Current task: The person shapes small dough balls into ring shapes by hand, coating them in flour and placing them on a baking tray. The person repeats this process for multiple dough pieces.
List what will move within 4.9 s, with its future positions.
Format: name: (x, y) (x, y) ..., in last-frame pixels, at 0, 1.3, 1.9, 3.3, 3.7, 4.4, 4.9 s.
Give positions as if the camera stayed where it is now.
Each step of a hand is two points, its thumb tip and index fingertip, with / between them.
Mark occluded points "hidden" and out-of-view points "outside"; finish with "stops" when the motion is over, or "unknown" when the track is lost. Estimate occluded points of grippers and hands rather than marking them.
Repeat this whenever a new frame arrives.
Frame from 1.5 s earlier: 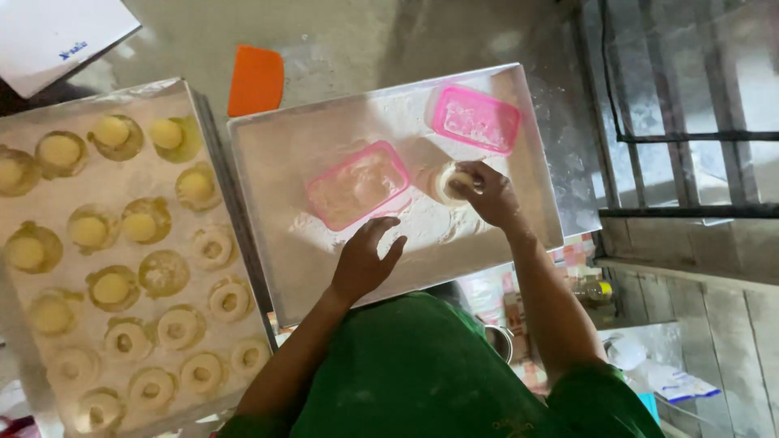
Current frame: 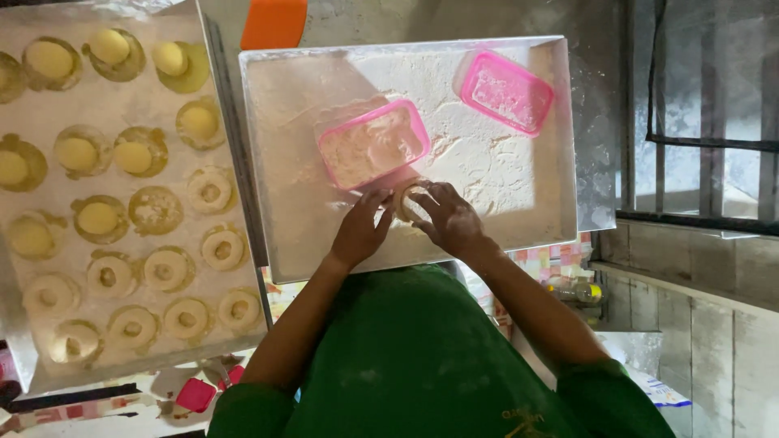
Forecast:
round cream dough mold: (413, 201) (413, 199) (413, 196) (420, 200) (431, 205) (491, 185) (505, 193)
small round dough press: hidden (432, 192) (416, 187) (439, 193) (483, 151) stops
left hand: (392, 210)/(392, 195) (396, 198)/(393, 186) (402, 194)/(383, 203) (387, 200)/(389, 202) (424, 229)/(414, 178) (412, 218)/(429, 198) (384, 216)/(391, 201)
right hand: (412, 225)/(410, 196) (423, 214)/(434, 179) (424, 199)/(434, 187) (422, 215)/(429, 182) (460, 193)/(466, 180) (513, 185)/(507, 175) (437, 209)/(435, 180)

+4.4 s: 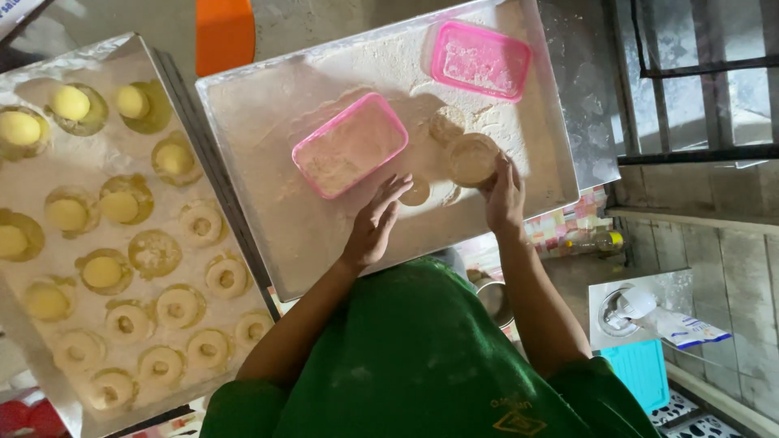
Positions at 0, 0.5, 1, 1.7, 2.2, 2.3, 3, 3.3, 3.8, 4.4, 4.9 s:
dough piece shaped into a ring: (415, 191) (410, 179) (409, 178) (400, 197) (396, 198) (392, 195) (392, 197) (391, 195) (388, 221) (393, 224) (402, 224)
left hand: (397, 205)/(414, 181) (371, 206)/(376, 190) (367, 204)/(371, 191) (390, 219)/(384, 179) (362, 204)/(369, 158) (351, 215)/(365, 150) (354, 233)/(388, 174) (359, 245)/(377, 155) (347, 242)/(362, 160) (372, 250)/(405, 210) (352, 290)/(378, 171)
right hand: (505, 155)/(498, 146) (426, 191)/(418, 163) (399, 205)/(394, 170) (391, 213)/(409, 168) (393, 200)/(421, 145) (400, 184)/(438, 129) (380, 196)/(417, 120) (389, 192)/(415, 121) (380, 239)/(394, 150) (397, 245)/(410, 142) (386, 236)/(407, 154)

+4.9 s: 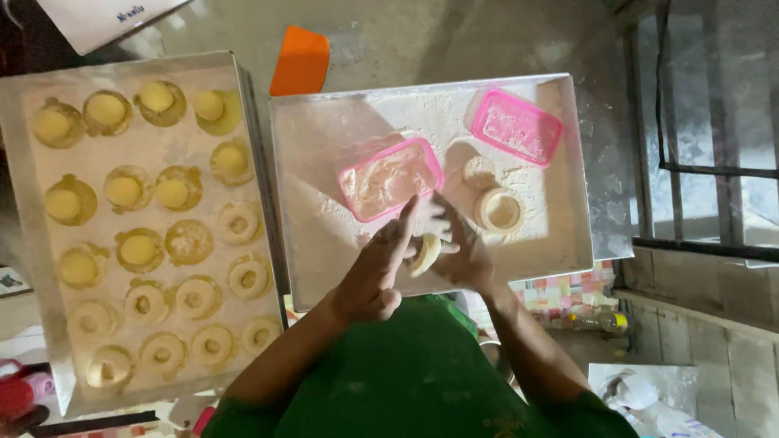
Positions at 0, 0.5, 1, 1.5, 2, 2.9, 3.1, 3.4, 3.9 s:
dough piece shaped into a ring: (424, 253) (415, 247) (423, 252) (435, 243) (426, 243) (416, 237) (418, 236) (415, 230) (376, 174)
left hand: (388, 305)/(416, 200) (388, 199)/(422, 199) (390, 219)/(422, 202) (389, 222)/(417, 201) (395, 220)/(417, 199) (382, 220)/(402, 193) (390, 218)/(408, 179) (387, 211)/(401, 177) (346, 192)/(328, 181)
right hand: (408, 262)/(436, 189) (428, 258)/(430, 200) (457, 229)/(436, 215) (497, 206)/(469, 194) (466, 213)/(445, 208) (457, 212)/(433, 198) (452, 218)/(432, 199) (443, 208)/(425, 200) (403, 180)/(405, 155)

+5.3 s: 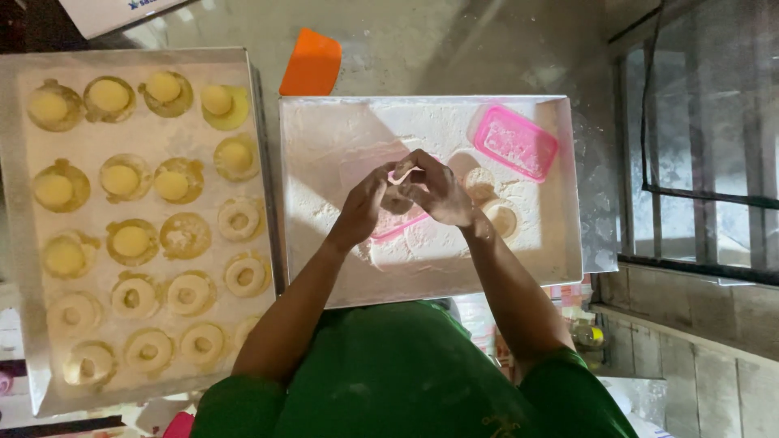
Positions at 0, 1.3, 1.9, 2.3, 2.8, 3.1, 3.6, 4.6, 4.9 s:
dough piece shaped into a ring: (403, 185) (410, 188) (406, 206) (412, 187) (398, 202) (386, 203) (244, 217) (165, 212) (179, 223)
left hand: (381, 178)/(397, 164) (395, 173)/(406, 154) (384, 177)/(394, 163) (385, 188)/(383, 159) (369, 174)/(378, 154) (359, 185)/(359, 157) (237, 211)/(233, 198) (164, 214)/(156, 206) (176, 232)/(151, 212)
right hand: (401, 190)/(398, 171) (440, 162)/(428, 161) (429, 176)/(423, 167) (460, 151)/(442, 146) (438, 164)/(413, 162) (414, 172)/(395, 169) (251, 205)/(249, 179) (192, 200)/(185, 182) (206, 191)/(200, 173)

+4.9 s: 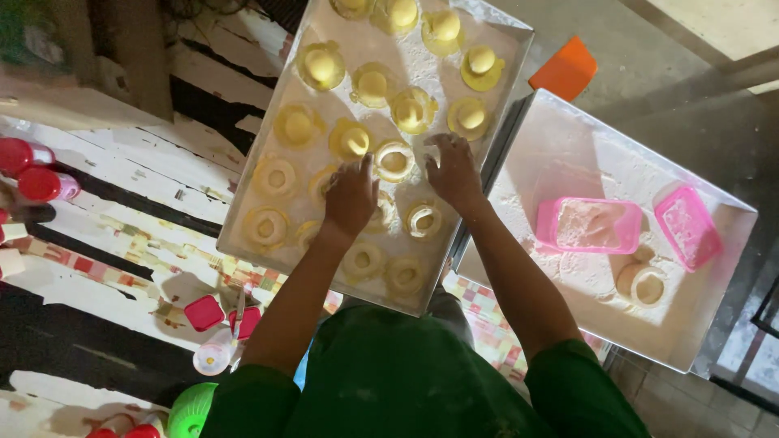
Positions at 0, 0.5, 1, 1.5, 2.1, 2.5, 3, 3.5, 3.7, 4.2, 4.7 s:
yellow dough ball: (353, 141) (353, 141) (358, 143) (546, 201) (562, 238) (589, 241) (630, 249) (678, 308) (670, 311) (656, 311) (642, 311)
round cream dough mold: (644, 286) (644, 286) (644, 286) (644, 286) (644, 286) (644, 286) (644, 286) (638, 300) (625, 302) (597, 300) (598, 297)
small round dough press: (645, 248) (645, 248) (645, 248) (645, 248) (645, 248) (645, 248) (645, 248) (645, 248) (645, 248) (655, 264) (638, 305)
left hand: (376, 181)/(367, 155) (377, 190)/(363, 164) (365, 184)/(352, 169) (440, 216)/(429, 202) (569, 272)/(561, 255) (584, 284)/(583, 266) (599, 307)/(601, 292) (616, 291)/(624, 273) (632, 304)/(642, 286) (619, 317)/(633, 300) (613, 293)/(610, 276)
right hand: (426, 160)/(430, 143) (418, 152)/(418, 143) (352, 153)/(363, 140) (534, 201)/(548, 189) (542, 252)/(550, 221) (570, 255)/(569, 226) (604, 249)/(618, 234) (637, 318)/(689, 295) (627, 318)/(675, 295) (650, 292)/(674, 263) (634, 318)/(661, 292)

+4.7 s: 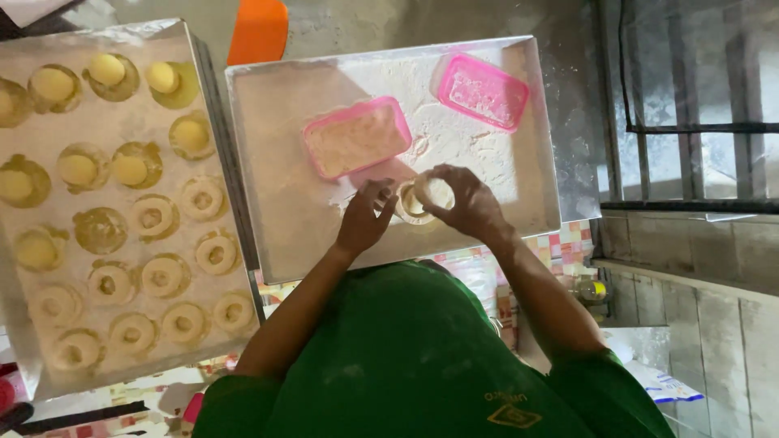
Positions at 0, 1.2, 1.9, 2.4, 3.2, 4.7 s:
small round dough press: (436, 193) (447, 196) (426, 202) (418, 201) (423, 206) (477, 160)
left hand: (396, 199)/(391, 183) (397, 208)/(396, 203) (408, 208)/(398, 212) (404, 203)/(386, 209) (410, 203)/(389, 212) (429, 226)/(406, 174)
right hand: (426, 210)/(433, 174) (438, 215)/(455, 180) (418, 228)/(430, 192) (425, 208)/(435, 193) (430, 209)/(439, 195) (457, 185)/(468, 171)

